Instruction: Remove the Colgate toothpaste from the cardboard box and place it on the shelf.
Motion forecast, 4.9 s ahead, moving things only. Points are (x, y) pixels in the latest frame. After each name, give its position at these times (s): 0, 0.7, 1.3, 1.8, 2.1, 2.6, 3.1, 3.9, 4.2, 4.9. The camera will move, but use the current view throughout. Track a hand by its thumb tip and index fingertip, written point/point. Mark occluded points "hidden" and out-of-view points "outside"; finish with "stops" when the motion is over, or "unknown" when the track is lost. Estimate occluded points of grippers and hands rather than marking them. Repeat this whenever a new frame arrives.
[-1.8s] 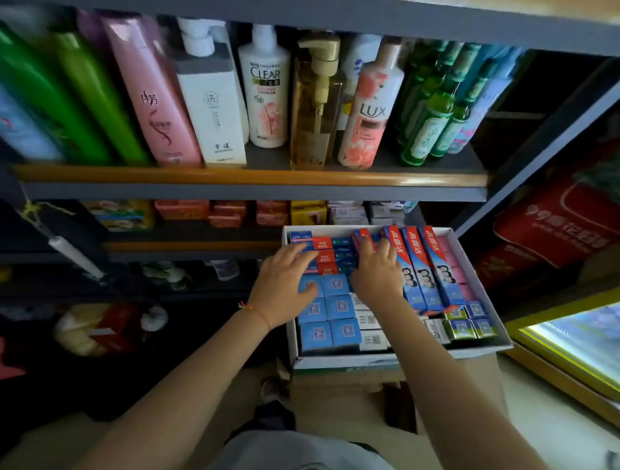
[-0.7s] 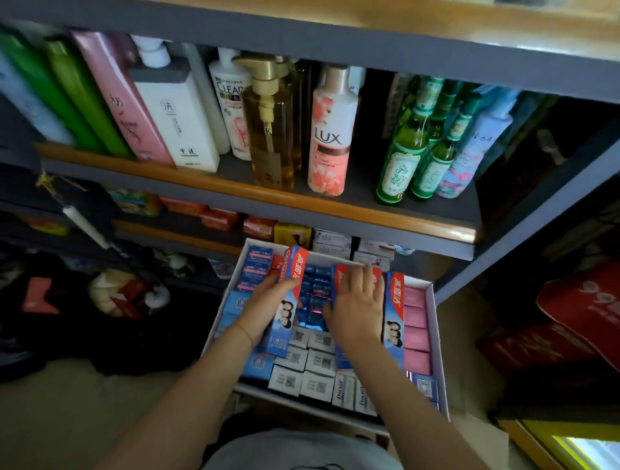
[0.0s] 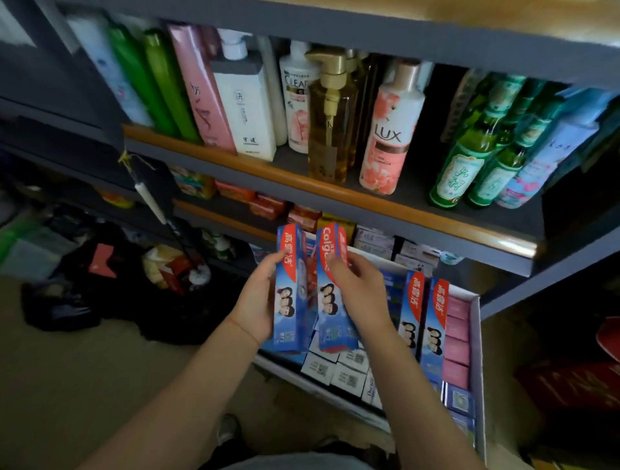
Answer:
red and blue Colgate toothpaste boxes: (289, 288) outside outside (42, 184) (99, 175) (118, 174) (132, 174) stops
red and blue Colgate toothpaste box: (334, 287) outside outside (46, 181) (104, 166) (124, 165) (136, 166) stops
left hand: (294, 252)/(318, 261) outside outside (39, 180)/(50, 178) (76, 184)/(82, 184) (101, 184)/(105, 167) (117, 183)/(121, 165) (74, 222)/(81, 220) (91, 247)/(100, 250) (271, 264)/(268, 271)
right hand: (327, 253)/(323, 257) outside outside (35, 187)/(54, 188) (99, 189)/(118, 168) (130, 199)/(130, 167) (133, 203)/(134, 171) (94, 239)/(92, 243) (107, 259)/(103, 261) (298, 283)/(305, 264)

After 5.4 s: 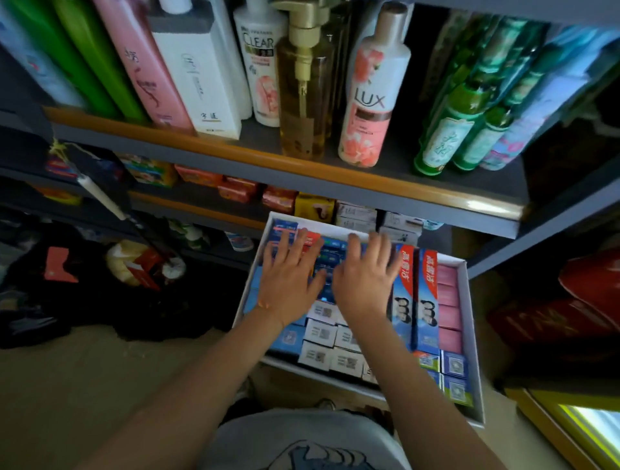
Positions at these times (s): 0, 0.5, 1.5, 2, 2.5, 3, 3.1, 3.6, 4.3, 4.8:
red and blue Colgate toothpaste boxes: (416, 298) (376, 289) outside outside outside (41, 177) (49, 176) (61, 168) (61, 171) (27, 193)
left hand: (324, 270)/(317, 240) (335, 273)/(323, 248) outside outside outside (33, 194)/(23, 190) (43, 194)/(32, 190) (53, 185)/(55, 181) (59, 177)/(68, 180) (35, 180)/(57, 185)
right hand: (346, 270)/(357, 240) (364, 273)/(384, 240) outside outside outside (51, 194)/(57, 168) (60, 194)/(66, 165) (74, 191)/(78, 163) (72, 189)/(85, 163) (34, 174)/(57, 167)

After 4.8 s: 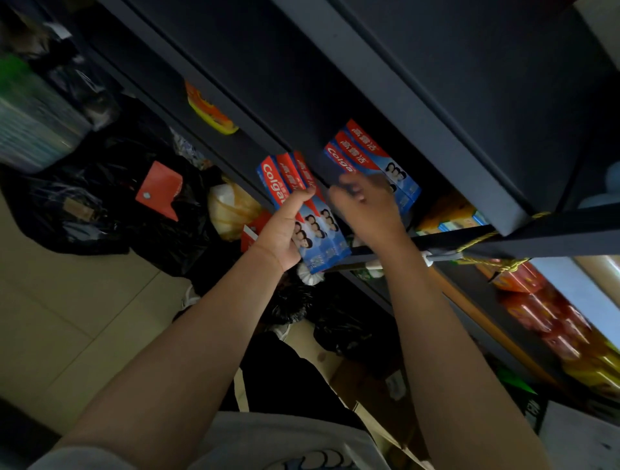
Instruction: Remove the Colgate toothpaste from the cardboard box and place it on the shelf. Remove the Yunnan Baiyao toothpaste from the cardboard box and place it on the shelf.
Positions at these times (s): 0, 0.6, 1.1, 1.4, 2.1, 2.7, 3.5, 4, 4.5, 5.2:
red and blue Colgate toothpaste boxes: (366, 171) (365, 174) (358, 180) (357, 185) stops
red and blue Colgate toothpaste box: (383, 158) (382, 162) (374, 167) (373, 171) hidden hidden hidden hidden hidden hidden
red and blue Colgate toothpaste boxes: (305, 212) (281, 228) (284, 227) (293, 222) (373, 162) (368, 167) (380, 183) stops
left hand: (321, 193)/(327, 200) (295, 208)/(302, 211) (299, 207)/(304, 210) (308, 202)/(313, 208) (305, 153)/(325, 169) (316, 149)/(333, 168) (327, 288)/(334, 298) outside outside outside
right hand: (332, 190)/(344, 175) (334, 194)/(365, 157) (344, 187)/(366, 150) (337, 187)/(369, 153) (357, 181)/(403, 141) (359, 186)/(393, 142) (373, 306)/(362, 304) outside outside outside

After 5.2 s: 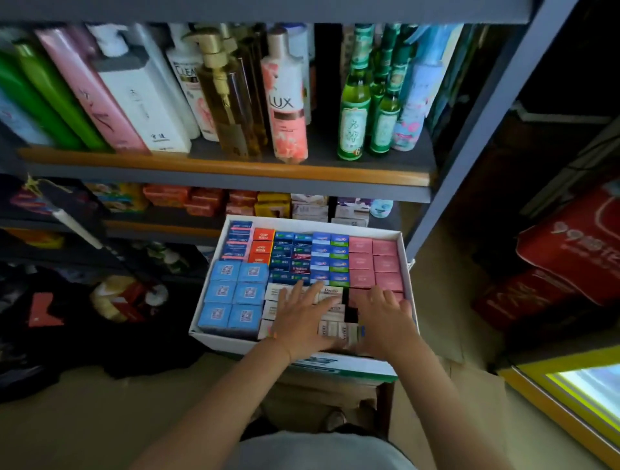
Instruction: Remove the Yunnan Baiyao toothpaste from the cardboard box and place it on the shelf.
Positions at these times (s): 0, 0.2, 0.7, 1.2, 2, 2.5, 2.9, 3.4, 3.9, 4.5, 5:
blue and green Yunnan Baiyao toothpaste boxes: (361, 334) (361, 334) (368, 329) (373, 280) (330, 299) (193, 280) outside outside outside outside outside
blue and green Yunnan Baiyao toothpaste box: hidden hidden hidden hidden hidden (262, 275) outside outside outside outside outside
left hand: (344, 339)/(339, 292) (345, 339)/(340, 293) (347, 342)/(355, 303) (386, 287)/(374, 243) (335, 261)/(343, 277) (192, 243)/(220, 259) outside outside outside outside outside
right hand: (344, 341)/(356, 297) (350, 342)/(358, 301) (372, 340)/(366, 299) (368, 228)/(381, 190) (325, 278)/(332, 277) (252, 251)/(237, 269) outside outside outside outside (0, 215)/(3, 185)

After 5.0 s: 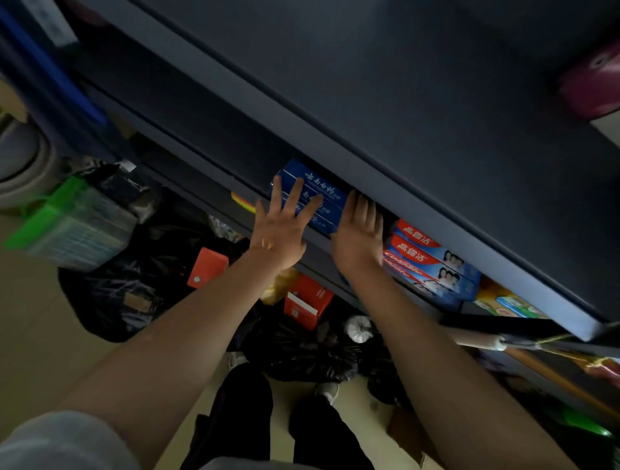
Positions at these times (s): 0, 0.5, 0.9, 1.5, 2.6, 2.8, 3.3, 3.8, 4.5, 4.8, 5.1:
blue and green Yunnan Baiyao toothpaste boxes: (318, 211) (325, 212) (332, 199) stops
blue and green Yunnan Baiyao toothpaste box: (330, 191) (338, 195) (343, 185) stops
left hand: (305, 239)/(318, 190) (301, 235)/(315, 182) (304, 235)/(312, 182) (455, 463)/(445, 440) outside outside outside outside outside outside outside
right hand: (332, 238)/(356, 194) (321, 258)/(348, 212) (332, 258)/(351, 212) outside outside outside outside outside outside outside outside

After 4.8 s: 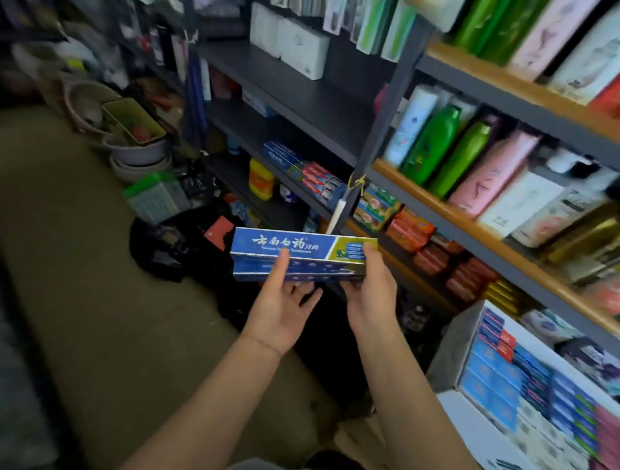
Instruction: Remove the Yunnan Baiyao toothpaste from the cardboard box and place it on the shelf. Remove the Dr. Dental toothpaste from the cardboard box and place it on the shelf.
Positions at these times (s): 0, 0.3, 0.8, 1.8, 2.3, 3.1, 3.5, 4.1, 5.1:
blue and green Yunnan Baiyao toothpaste boxes: (303, 256) (246, 218) (269, 186) (276, 161) (279, 160) stops
left hand: (292, 253)/(304, 254) (244, 195)/(245, 205) (263, 159)/(276, 165) (268, 155)/(271, 159) (272, 155)/(269, 164) (271, 158)/(271, 159) (280, 197)/(281, 197) (380, 268)/(381, 275) (476, 314)/(478, 305)
right hand: (360, 245)/(352, 248) (285, 231)/(290, 213) (265, 177)/(267, 168) (268, 168)/(284, 153) (274, 166)/(284, 151) (281, 168)/(285, 155) (282, 208)/(282, 213) (404, 273)/(400, 273) (502, 313)/(492, 310)

